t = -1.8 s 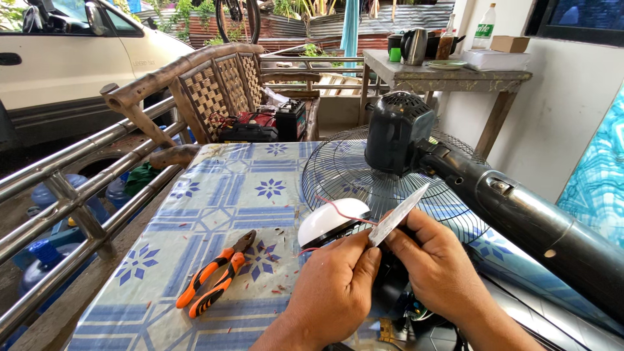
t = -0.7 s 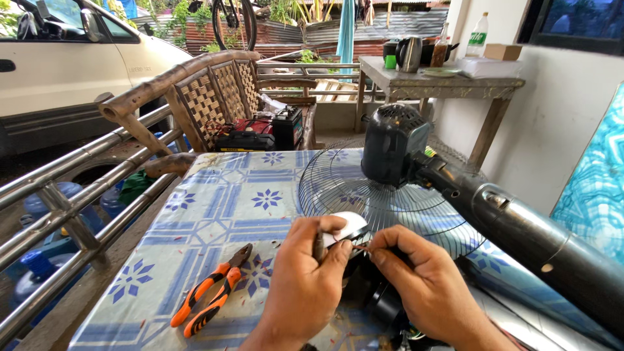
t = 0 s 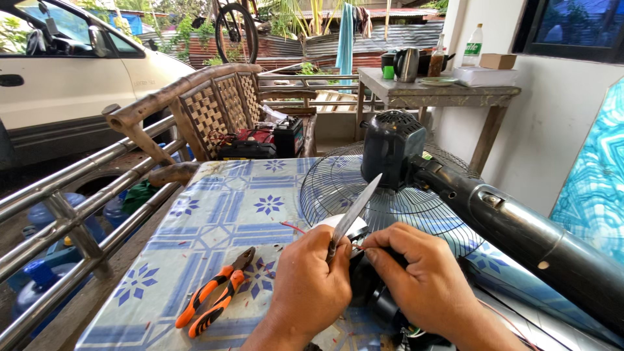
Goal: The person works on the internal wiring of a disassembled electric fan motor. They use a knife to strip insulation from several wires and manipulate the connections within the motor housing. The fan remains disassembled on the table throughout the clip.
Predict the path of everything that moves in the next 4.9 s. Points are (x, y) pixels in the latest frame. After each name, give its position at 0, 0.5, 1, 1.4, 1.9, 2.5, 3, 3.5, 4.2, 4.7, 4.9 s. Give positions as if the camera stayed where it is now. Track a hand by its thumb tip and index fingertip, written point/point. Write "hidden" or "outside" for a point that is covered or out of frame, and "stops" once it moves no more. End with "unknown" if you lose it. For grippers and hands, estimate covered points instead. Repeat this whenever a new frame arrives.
steel kitchen knife: (352, 214) (343, 240) (369, 231) (395, 233) (390, 237) (383, 237) (374, 232) (364, 221) (276, 189) (264, 189) (295, 200)
thin red wire: (357, 248) (367, 241) (360, 224) (354, 234) (357, 232) (357, 225) (371, 229) (370, 238) (321, 266) (321, 266) (343, 252)
left hand: (346, 243)/(342, 247) (357, 248)/(358, 257) (365, 258)/(356, 242) (382, 256)/(377, 245) (379, 260)/(362, 273) (373, 260)/(358, 274) (369, 261)/(359, 272) (367, 249)/(361, 261) (304, 222)/(304, 237) (308, 218)/(311, 221) (333, 228)/(339, 232)
right hand: (370, 252)/(368, 246) (374, 241)/(373, 237) (388, 237)/(385, 234) (391, 239)/(378, 240) (392, 238)/(378, 242) (392, 236)/(382, 239) (393, 239)/(388, 237) (380, 244)/(377, 242) (393, 239)/(393, 230) (392, 241)/(386, 218) (351, 264)/(356, 247)

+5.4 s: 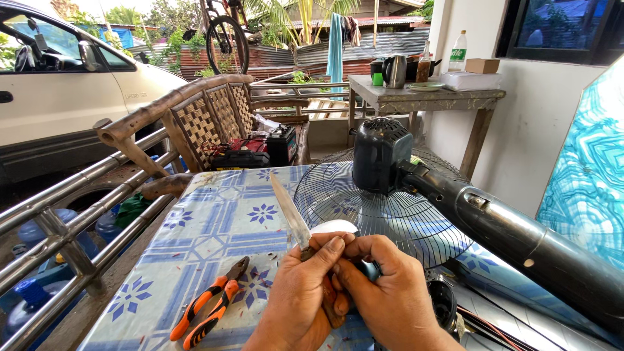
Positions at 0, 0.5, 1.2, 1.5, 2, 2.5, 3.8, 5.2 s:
steel kitchen knife: (293, 218) (329, 217) (283, 211) (304, 233) (377, 243) (383, 247) (313, 244) (383, 245)
thin red wire: (341, 248) (347, 239) (336, 245) (342, 244) (351, 237) stops
left hand: (335, 239)/(349, 241) (334, 238)/(332, 225) (324, 234)/(325, 247) (333, 235)/(334, 249) (358, 258)/(340, 222) (360, 271)/(357, 225) (337, 249)/(337, 234) (358, 270)/(340, 276)
right hand: (340, 262)/(346, 250) (359, 249)/(348, 237) (350, 263)/(342, 243) (357, 251)/(351, 242) (368, 256)/(355, 258) (367, 259)/(356, 256) (367, 257)/(357, 254) (372, 254)/(359, 251)

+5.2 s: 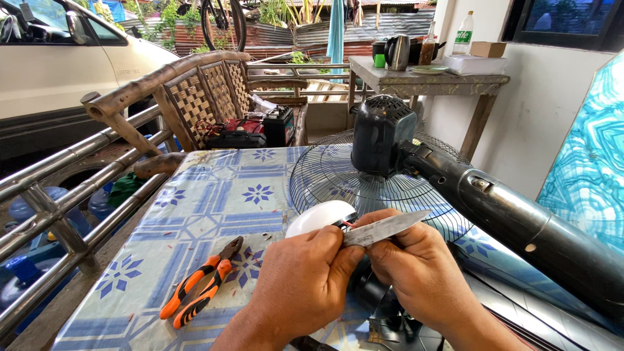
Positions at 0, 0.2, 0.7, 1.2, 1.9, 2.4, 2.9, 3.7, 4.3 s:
steel kitchen knife: (380, 229) (370, 226) (373, 226) (382, 224) (374, 230) (248, 177) (311, 198) (375, 219) (370, 223)
thin red wire: (347, 225) (349, 221) (353, 219) (348, 226) (342, 228) (378, 226) (347, 235) (346, 221) (341, 222)
left hand: (353, 254)/(335, 260) (338, 247)/(333, 243) (358, 252)/(343, 258) (357, 247)/(344, 254) (348, 245)/(323, 258) (258, 195)/(264, 214) (339, 228)/(340, 238) (346, 239)/(340, 227) (345, 252)/(338, 241)
right hand: (369, 239)/(355, 235) (370, 237)/(357, 235) (368, 229)/(356, 228) (370, 236)/(352, 233) (363, 237)/(346, 237) (390, 229)/(373, 229) (355, 239)/(345, 238) (358, 225)/(348, 231) (358, 229)/(344, 231)

